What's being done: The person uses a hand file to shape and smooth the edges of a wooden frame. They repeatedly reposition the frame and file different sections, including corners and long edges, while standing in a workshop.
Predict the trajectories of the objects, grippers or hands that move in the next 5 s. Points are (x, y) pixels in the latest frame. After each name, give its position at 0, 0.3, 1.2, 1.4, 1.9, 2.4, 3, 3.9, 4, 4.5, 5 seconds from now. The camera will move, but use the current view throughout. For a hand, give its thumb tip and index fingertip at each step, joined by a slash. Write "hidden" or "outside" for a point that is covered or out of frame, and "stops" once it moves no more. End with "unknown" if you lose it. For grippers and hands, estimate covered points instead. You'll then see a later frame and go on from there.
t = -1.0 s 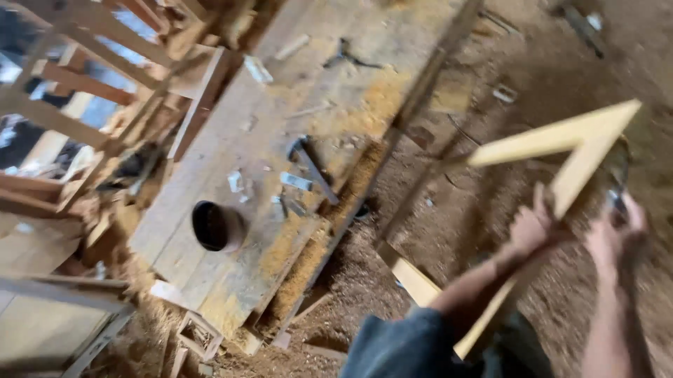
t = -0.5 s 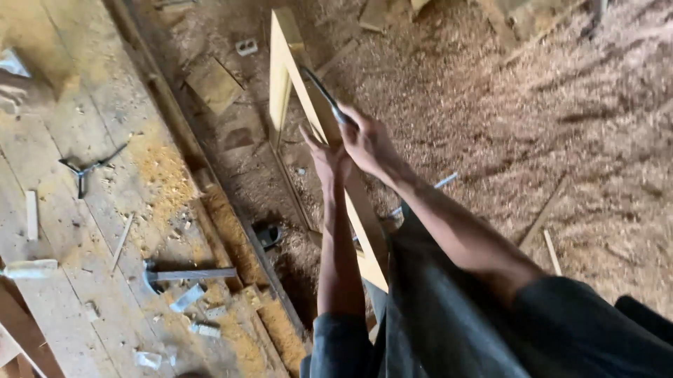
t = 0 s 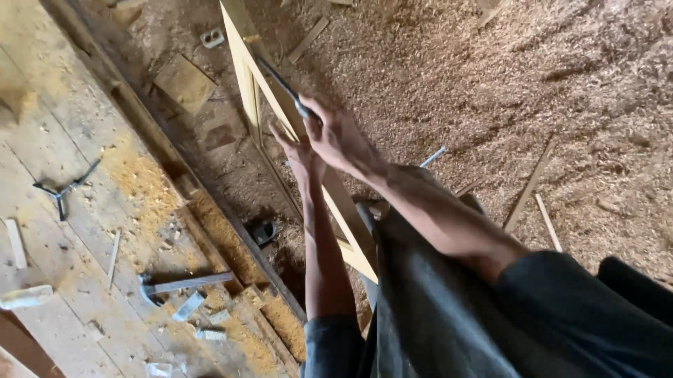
hand file: (294, 98) (327, 70) (332, 67) (303, 85) (285, 85) (331, 97) (279, 94) (271, 84) (308, 90) (295, 92) (279, 98)
left hand: (321, 135)/(263, 120) (322, 127)/(263, 124) (317, 139)/(261, 121) (318, 138)/(261, 120) (316, 136)/(259, 123) (310, 141)/(254, 125) (312, 133)/(250, 124) (312, 146)/(255, 129) (313, 143)/(253, 127) (316, 134)/(256, 125) (312, 137)/(254, 129)
right hand: (304, 116)/(295, 95) (320, 84)/(318, 74) (340, 90)/(341, 70) (319, 108)/(309, 83) (302, 107)/(285, 84) (346, 115)/(330, 89) (294, 123)/(279, 100) (281, 105)/(275, 85) (302, 93)/(303, 80) (311, 120)/(294, 100) (296, 126)/(277, 106)

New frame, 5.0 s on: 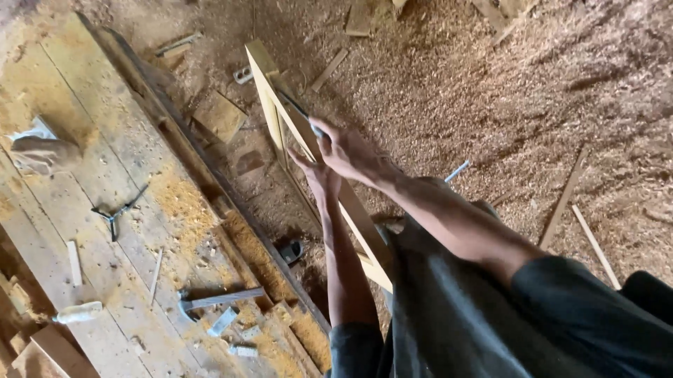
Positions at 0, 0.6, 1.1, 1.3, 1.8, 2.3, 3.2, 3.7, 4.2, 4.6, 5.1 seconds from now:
light wooden frame: (348, 200) (352, 199) (352, 207) (351, 202) (349, 200) (351, 201) (350, 197) (350, 202) (341, 199) (337, 200) (330, 217)
hand file: (309, 120) (312, 117) (315, 125) (310, 113) (303, 111) (310, 115) (315, 130) (312, 125) (301, 116) (299, 116) (366, 98)
left hand: (338, 155)/(286, 150) (343, 151)/(288, 151) (343, 150)/(286, 151) (346, 149)/(289, 152) (344, 146)/(285, 150) (342, 147)/(284, 151) (342, 148)/(288, 151) (338, 152)/(285, 149) (334, 155)/(278, 150) (332, 154)/(276, 155) (315, 175)/(261, 165)
right hand: (325, 144)/(307, 127) (325, 140)/(308, 119) (326, 141)/(311, 121) (323, 133)/(308, 114) (317, 132)/(302, 114) (323, 134)/(310, 115) (332, 154)/(314, 132) (318, 137)/(304, 118) (314, 130)/(312, 116) (310, 125)/(306, 114) (416, 134)/(408, 125)

